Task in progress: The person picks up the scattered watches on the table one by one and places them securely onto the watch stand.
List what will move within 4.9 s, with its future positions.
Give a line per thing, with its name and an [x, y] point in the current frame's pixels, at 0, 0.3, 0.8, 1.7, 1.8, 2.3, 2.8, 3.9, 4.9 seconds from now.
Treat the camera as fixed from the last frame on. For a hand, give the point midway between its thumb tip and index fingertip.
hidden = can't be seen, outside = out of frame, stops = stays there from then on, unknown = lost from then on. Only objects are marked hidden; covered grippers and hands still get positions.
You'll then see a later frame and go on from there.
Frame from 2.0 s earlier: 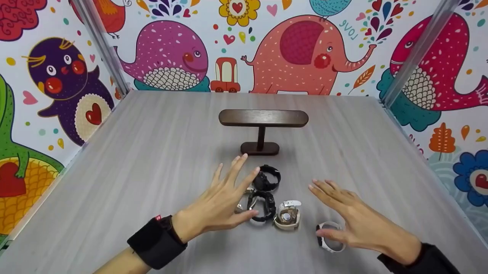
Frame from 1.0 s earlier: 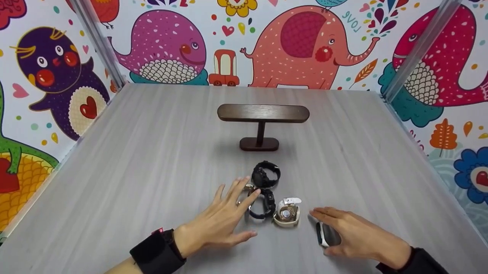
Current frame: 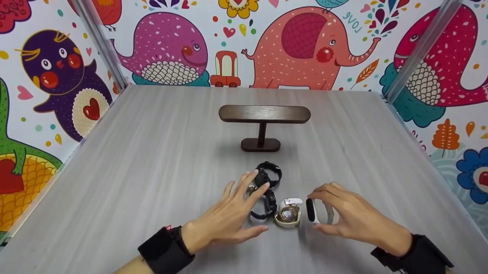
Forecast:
white fitness band with black screen: [318, 212] [311, 201] [301, 189] [289, 184] [287, 183] [273, 169] [243, 143] [216, 108] [223, 113]
left hand: [267, 209] [281, 205] [293, 198] [288, 185] [286, 184] [274, 172] [244, 148] [217, 113] [226, 119]
right hand: [310, 215] [304, 206] [298, 194] [285, 188] [284, 186] [282, 165] [292, 129] [291, 118] [292, 120]

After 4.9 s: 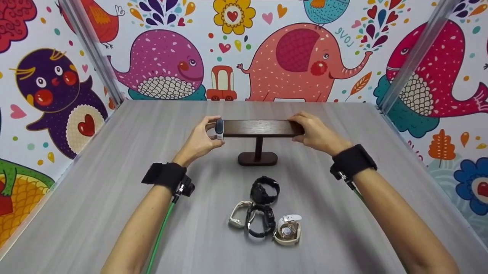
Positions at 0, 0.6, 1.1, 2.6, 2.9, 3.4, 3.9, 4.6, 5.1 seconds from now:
white fitness band with black screen: [220, 129] [230, 128] [238, 128] [249, 127] [254, 128] stops
left hand: [222, 134] [232, 134] [239, 134] [252, 134] [258, 134] [259, 135] [259, 132] [270, 135] [270, 165]
right hand: [289, 134] [289, 133] [289, 133] [289, 132] [289, 133] [289, 133] [289, 133] [288, 134] [278, 165]

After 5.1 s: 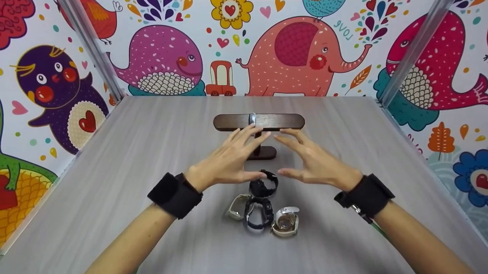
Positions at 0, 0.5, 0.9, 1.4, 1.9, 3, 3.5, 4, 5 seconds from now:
white-strap round analog watch: [286, 220] [286, 220] [286, 220] [285, 222] [281, 211] [278, 196] [274, 185] [268, 171] [266, 165]
left hand: [267, 158] [272, 185] [272, 209] [269, 219] [271, 215] [273, 199] [267, 189] [264, 174] [267, 171]
right hand: [275, 157] [272, 186] [275, 207] [278, 219] [279, 202] [280, 189] [280, 182] [280, 178] [279, 178]

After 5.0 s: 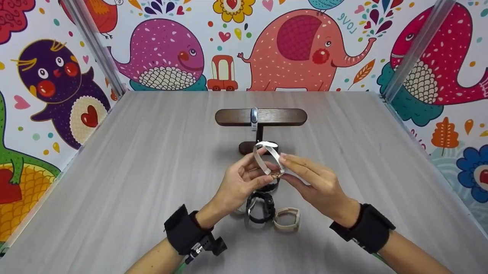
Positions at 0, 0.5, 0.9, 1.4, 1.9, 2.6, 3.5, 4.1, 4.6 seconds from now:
white-strap round analog watch: [268, 160] [271, 158] [274, 159] [274, 165] [262, 158] [206, 137] [209, 114] [218, 115] [220, 115]
left hand: [269, 165] [266, 164] [278, 171] [278, 177] [262, 167] [207, 141] [211, 119] [220, 120] [223, 120]
right hand: [281, 173] [283, 171] [283, 171] [281, 175] [280, 169] [307, 141] [307, 123] [291, 121] [292, 121]

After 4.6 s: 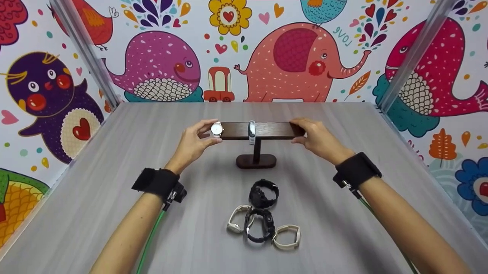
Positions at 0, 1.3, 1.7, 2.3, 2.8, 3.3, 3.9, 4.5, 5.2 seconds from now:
white-strap round analog watch: [217, 129] [235, 129] [240, 128] stops
left hand: [220, 134] [238, 134] [242, 133] [244, 135] [244, 136] [252, 141] [264, 176] [260, 199] [259, 200]
right hand: [290, 135] [289, 135] [290, 135] [289, 135] [289, 135] [287, 137] [272, 173] [263, 198] [262, 201]

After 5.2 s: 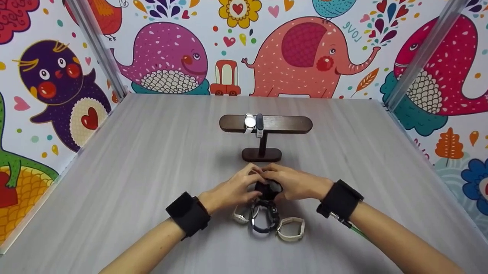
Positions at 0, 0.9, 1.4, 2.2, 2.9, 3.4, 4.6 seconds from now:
black round-faced watch: [268, 188] [265, 188] [283, 173] [322, 129] [301, 123] [295, 125] [274, 121]
left hand: [263, 192] [261, 191] [249, 165] [246, 124] stops
right hand: [266, 193] [270, 193] [281, 177] [320, 135] [301, 129] [294, 130] [274, 129]

